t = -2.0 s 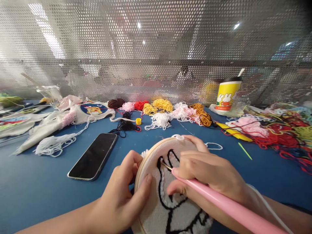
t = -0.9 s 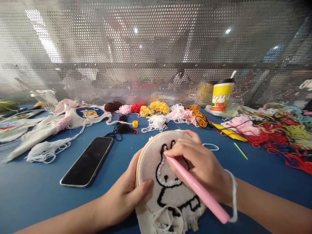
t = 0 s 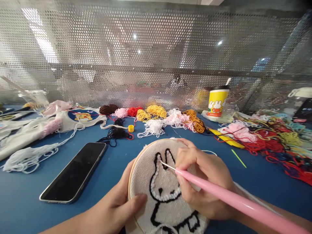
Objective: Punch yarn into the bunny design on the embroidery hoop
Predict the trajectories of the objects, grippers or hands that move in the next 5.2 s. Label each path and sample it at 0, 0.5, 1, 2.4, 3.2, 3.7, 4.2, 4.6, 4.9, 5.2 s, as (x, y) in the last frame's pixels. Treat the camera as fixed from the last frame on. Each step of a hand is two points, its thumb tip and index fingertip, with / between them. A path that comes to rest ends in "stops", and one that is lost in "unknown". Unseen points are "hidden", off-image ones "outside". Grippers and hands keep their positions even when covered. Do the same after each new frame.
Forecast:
wooden embroidery hoop with bunny design: (168, 190) (168, 193) (171, 197) (172, 195) (173, 201) (157, 170) (145, 153) (149, 155) (150, 154) (150, 152)
pink punch needle: (234, 200) (235, 204) (201, 210) (245, 198) (202, 197) (179, 184) (169, 144) (178, 140) (184, 143) (182, 139)
left hand: (146, 190)/(144, 156) (146, 191)/(145, 156) (149, 195)/(148, 156) (146, 188)/(145, 153) (150, 208)/(148, 157) (138, 170)/(137, 146) (136, 170)/(127, 139) (140, 177)/(136, 143) (138, 172)/(134, 144) (136, 168)/(135, 142)
right hand: (180, 172)/(186, 178) (181, 172)/(188, 184) (178, 180)/(187, 201) (185, 175)/(191, 182) (166, 175)/(168, 177) (161, 158)/(154, 157) (149, 139)/(145, 139) (149, 139)/(153, 138) (154, 137)/(154, 136) (158, 135)/(158, 134)

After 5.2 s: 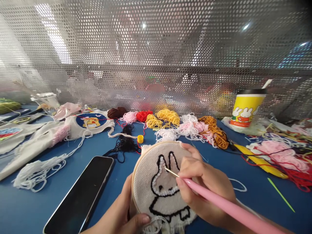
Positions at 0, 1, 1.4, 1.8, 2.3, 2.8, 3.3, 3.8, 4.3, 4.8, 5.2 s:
pink punch needle: (227, 207) (202, 214) (179, 209) (224, 210) (229, 207) (232, 210) (231, 210) (204, 215) (194, 215) (236, 185) (231, 187)
left hand: (149, 212)/(146, 169) (149, 227)/(148, 180) unknown
right hand: (180, 177)/(182, 183) (176, 181)/(174, 192) (176, 185)/(167, 191) (184, 186)/(188, 193) (186, 184)/(194, 191) (186, 185)/(194, 192) (187, 184)/(193, 194) (182, 188)/(185, 205) (175, 184)/(166, 187) (183, 177)/(194, 185) (184, 178)/(196, 186)

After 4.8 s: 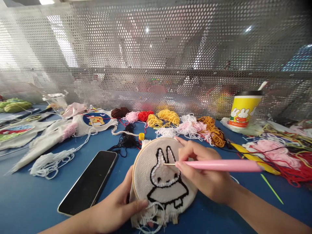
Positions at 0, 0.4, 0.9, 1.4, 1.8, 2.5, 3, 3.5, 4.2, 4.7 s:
wooden embroidery hoop with bunny design: (165, 179) (164, 179) (164, 179) (164, 180) (164, 181) (165, 180) (165, 180) (164, 181) (165, 182) (158, 187)
pink punch needle: (217, 166) (214, 169) (198, 191) (190, 192) (181, 192) (229, 182) (218, 191) (201, 206) (188, 191) (180, 203)
left hand: (147, 198)/(141, 160) (146, 200)/(141, 161) (148, 200)/(142, 160) (147, 201)/(143, 160) (147, 200)/(143, 161) (147, 198)/(141, 159) (146, 200)/(141, 160) (147, 202)/(142, 161) (147, 203)/(142, 162) (137, 215)/(138, 166)
right hand: (177, 162)/(185, 168) (178, 164)/(187, 169) (172, 170)/(176, 178) (171, 173)/(168, 178) (163, 170)/(165, 174) (187, 172)/(192, 175) (185, 174)/(188, 174) (175, 177)/(176, 185) (168, 172)/(167, 176) (161, 178)/(162, 181)

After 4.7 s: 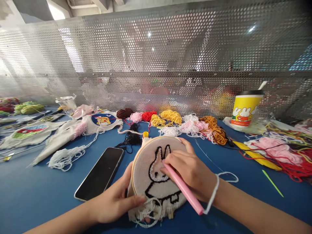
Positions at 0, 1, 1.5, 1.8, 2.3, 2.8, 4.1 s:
wooden embroidery hoop with bunny design: (163, 175) (161, 176) (160, 177) (162, 181) (162, 184) (162, 183) (160, 188)
pink punch needle: (182, 187) (205, 180) (194, 187) (189, 192) (217, 184) (231, 181) (192, 197)
left hand: (145, 197)/(144, 158) (144, 189)/(142, 159) (144, 194)/(144, 162) (143, 199)/(145, 166) (144, 198)/(140, 162) (143, 199)/(140, 161) (143, 215)/(144, 172)
right hand: (165, 166)/(167, 170) (183, 166)/(187, 171) (178, 170)/(180, 179) (177, 166)/(176, 180) (180, 169)/(182, 173) (184, 166)/(193, 171) (169, 172)/(173, 180)

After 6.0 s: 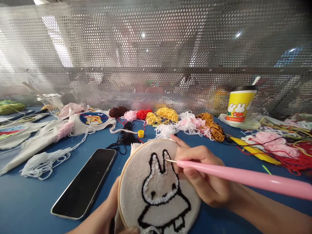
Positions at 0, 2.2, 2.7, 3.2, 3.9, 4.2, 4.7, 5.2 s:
wooden embroidery hoop with bunny design: (159, 194) (158, 197) (159, 199) (160, 202) (164, 199) (164, 199) (163, 199) (160, 201)
pink punch needle: (241, 177) (200, 206) (188, 201) (232, 202) (263, 147) (266, 147) (258, 187) (239, 207)
left hand: (140, 224)/(132, 166) outside/(135, 171) unknown
right hand: (181, 170)/(178, 166) (171, 179)/(176, 189) (176, 169)/(166, 175) (177, 165)/(175, 173) (188, 153)/(192, 161) (189, 153)/(198, 164) (181, 162)/(188, 174) (168, 173)/(183, 181)

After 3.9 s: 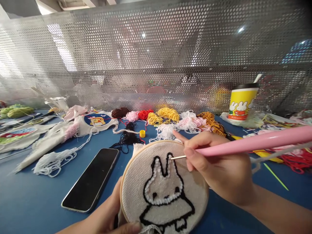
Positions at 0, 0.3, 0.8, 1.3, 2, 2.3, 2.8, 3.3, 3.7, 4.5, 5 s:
wooden embroidery hoop with bunny design: (164, 194) (164, 193) (163, 194) (160, 195) (160, 194) (162, 191) (188, 214) (196, 219) (194, 216) (193, 216) (170, 183)
pink punch needle: (249, 144) (251, 144) (245, 180) (229, 198) (187, 202) (179, 185) (234, 210) (304, 214) (301, 201) (262, 190) (193, 166)
left hand: (139, 217)/(135, 166) (140, 221)/(137, 167) (138, 226)/(139, 172) (141, 228)/(136, 170) (137, 228)/(136, 176) (141, 219)/(138, 165) outside/(157, 170) outside/(171, 172) outside/(164, 170) outside/(163, 172) (152, 200)/(150, 159)
right hand: (184, 151)/(187, 158) (185, 151)/(193, 160) (178, 159)/(184, 170) (166, 169)/(180, 177) (172, 164)/(166, 170) (166, 162)/(163, 162) (201, 182)/(193, 183) (229, 199)/(221, 189) (235, 193)/(228, 189) (208, 185)/(211, 192) (173, 158)/(179, 162)

